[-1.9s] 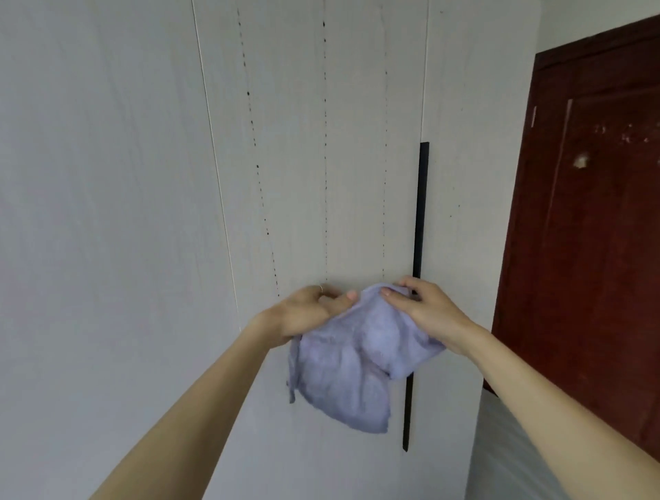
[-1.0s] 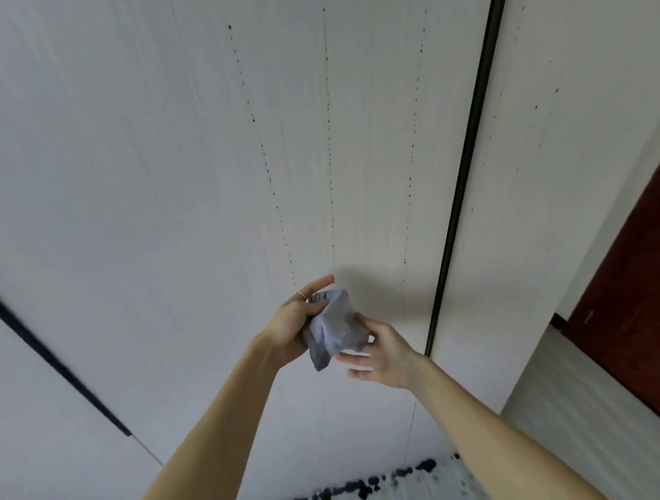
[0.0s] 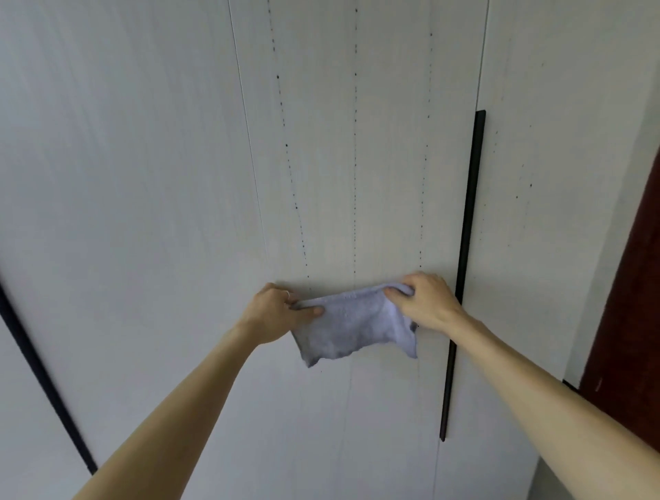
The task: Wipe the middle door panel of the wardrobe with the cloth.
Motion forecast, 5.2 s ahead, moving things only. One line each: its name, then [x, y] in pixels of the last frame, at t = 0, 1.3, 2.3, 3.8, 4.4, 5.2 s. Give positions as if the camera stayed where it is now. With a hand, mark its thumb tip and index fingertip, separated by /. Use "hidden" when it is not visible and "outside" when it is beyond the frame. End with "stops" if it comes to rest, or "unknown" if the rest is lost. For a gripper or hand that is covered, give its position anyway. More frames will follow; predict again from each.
lavender cleaning cloth: [355, 322] [375, 147] outside outside outside outside
left hand: [317, 306]/[284, 318] [333, 141]/[360, 131] outside outside outside outside
right hand: [390, 288]/[403, 304] [411, 141]/[403, 127] outside outside outside outside

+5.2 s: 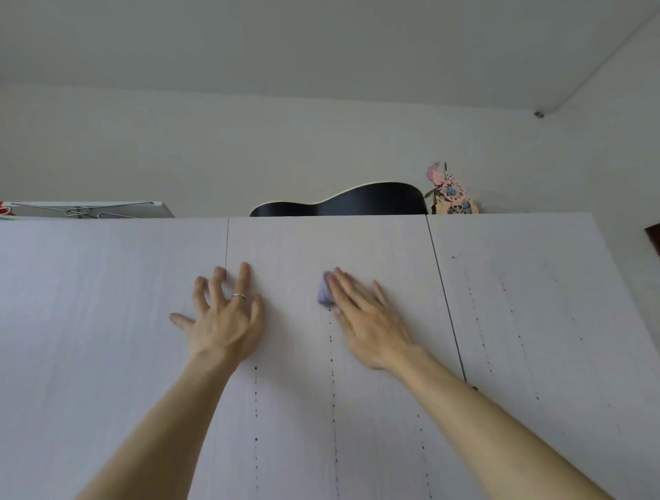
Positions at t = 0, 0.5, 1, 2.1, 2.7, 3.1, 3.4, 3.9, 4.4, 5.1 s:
lavender cleaning cloth: [329, 291] [282, 289] [298, 293] [266, 316] [257, 282] [233, 283] [204, 338] [220, 339] [290, 288] [328, 288]
left hand: [253, 294]/[242, 264] [244, 303]/[239, 267] [225, 336]/[230, 297] [212, 371]/[207, 332] [207, 372]/[201, 333] [204, 375]/[192, 342] [204, 376]/[190, 347] [200, 377]/[186, 352] [201, 386]/[211, 346] [284, 345]/[269, 305]
right hand: [341, 304]/[335, 269] [289, 305]/[286, 271] [305, 301]/[291, 292] [280, 315]/[254, 301] [262, 281]/[250, 270] [241, 285]/[221, 272] [221, 342]/[188, 331] [236, 339]/[207, 325] [296, 286]/[279, 278] [332, 287]/[318, 282]

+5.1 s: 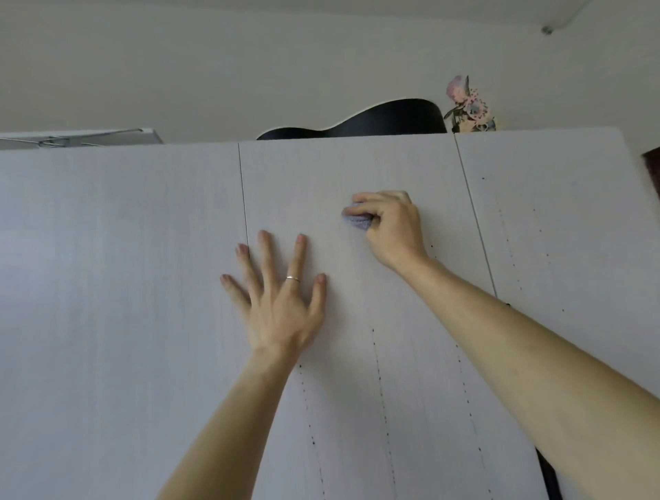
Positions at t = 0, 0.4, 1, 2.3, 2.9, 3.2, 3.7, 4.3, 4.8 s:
lavender cleaning cloth: [360, 215] [358, 242] [389, 245] [446, 322] [365, 362] [378, 257] [329, 351] [301, 368] [305, 427]
left hand: [320, 275]/[299, 236] [321, 276]/[297, 237] [364, 263]/[352, 225] [376, 267]/[355, 229] [271, 396]/[253, 345] [266, 401]/[252, 353] [263, 402]/[248, 355] stops
right hand: [365, 213]/[348, 210] [375, 245]/[343, 231] [404, 243]/[374, 233] [459, 321]/[431, 309] [374, 357]/[352, 349] [398, 270]/[377, 243] [339, 339]/[316, 333] [311, 354]/[288, 350] [316, 419]/[290, 414]

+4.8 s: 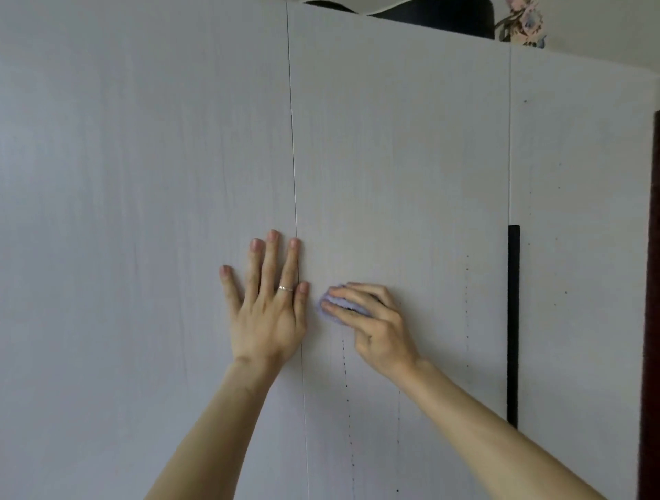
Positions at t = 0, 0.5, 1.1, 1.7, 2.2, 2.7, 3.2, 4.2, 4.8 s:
lavender cleaning cloth: [340, 305] [398, 237] [440, 204] [480, 216] [474, 351] [469, 371] [444, 261] [381, 395] [348, 337]
left hand: [297, 283]/[285, 242] [298, 281]/[286, 239] [379, 266]/[381, 221] [412, 269]/[393, 225] [412, 270]/[395, 228] [430, 292]/[410, 251] [370, 317]/[361, 269] [317, 383]/[303, 333] [309, 386]/[283, 337]
right hand: [353, 299]/[326, 295] [409, 242]/[389, 233] [457, 209]/[428, 201] [495, 219]/[467, 209] [485, 350]/[462, 349] [480, 382]/[461, 358] [458, 267]/[439, 248] [399, 400]/[368, 387] [368, 341]/[338, 327]

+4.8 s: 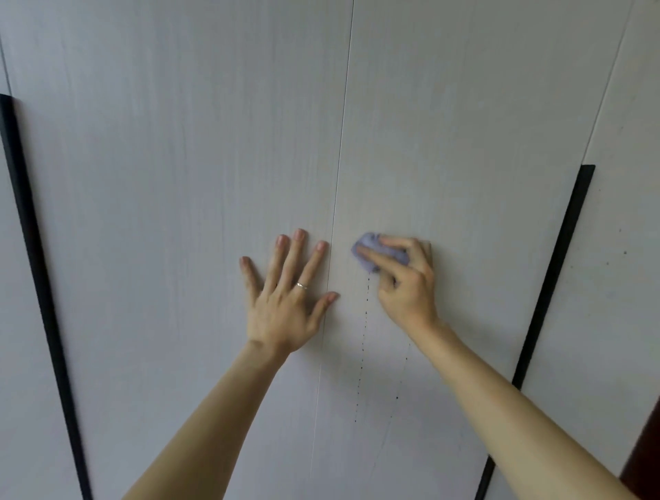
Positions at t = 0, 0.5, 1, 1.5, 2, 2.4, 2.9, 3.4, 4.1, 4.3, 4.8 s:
lavender cleaning cloth: [375, 253] [386, 180] [381, 297] [407, 347] [449, 245] [398, 393] [488, 301] [516, 295] [508, 308] [507, 295] [457, 339]
left hand: [331, 291]/[313, 243] [331, 290]/[314, 242] [326, 335]/[318, 275] [331, 350]/[329, 289] [340, 346]/[328, 290] [342, 351]/[333, 289] [437, 340]/[433, 288] [438, 342]/[423, 290] [445, 341]/[428, 288] [441, 341]/[425, 290] [341, 420]/[337, 358]
right hand: [395, 260]/[368, 241] [401, 193]/[375, 168] [380, 306]/[365, 296] [421, 359]/[396, 348] [461, 261]/[436, 243] [402, 405]/[389, 396] [493, 316]/[477, 303] [516, 310]/[508, 301] [510, 325]/[495, 312] [516, 314]/[496, 297] [468, 351]/[446, 339]

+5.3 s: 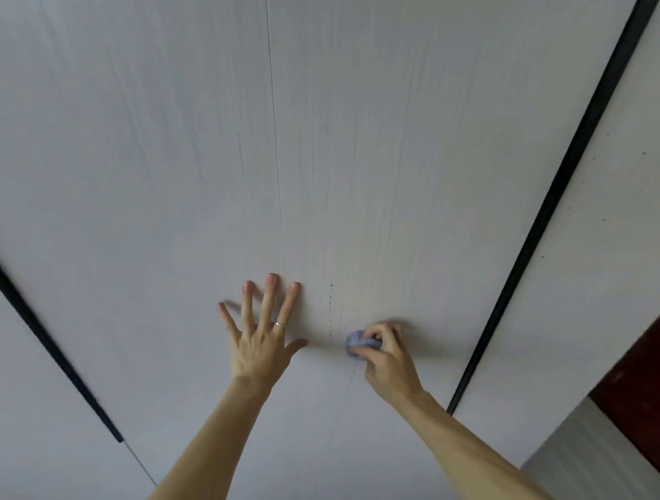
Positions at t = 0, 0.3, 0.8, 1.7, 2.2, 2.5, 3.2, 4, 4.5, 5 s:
lavender cleaning cloth: [362, 343] [361, 218] [332, 325] [330, 343] [331, 363] [341, 360] [363, 352] [418, 340] [419, 391] [437, 372]
left hand: [301, 346]/[290, 283] [299, 347]/[287, 285] [299, 344]/[285, 288] [299, 372]/[284, 336] [298, 388]/[281, 360] [303, 385]/[294, 360] [324, 387]/[312, 366] [376, 381]/[363, 354] stops
right hand: [370, 354]/[353, 351] [379, 230]/[347, 216] [332, 333]/[321, 331] [337, 340]/[319, 340] [334, 361]/[323, 364] [347, 364]/[331, 356] [368, 353]/[353, 345] [420, 345]/[407, 328] [417, 394]/[407, 395] [446, 377]/[432, 372]

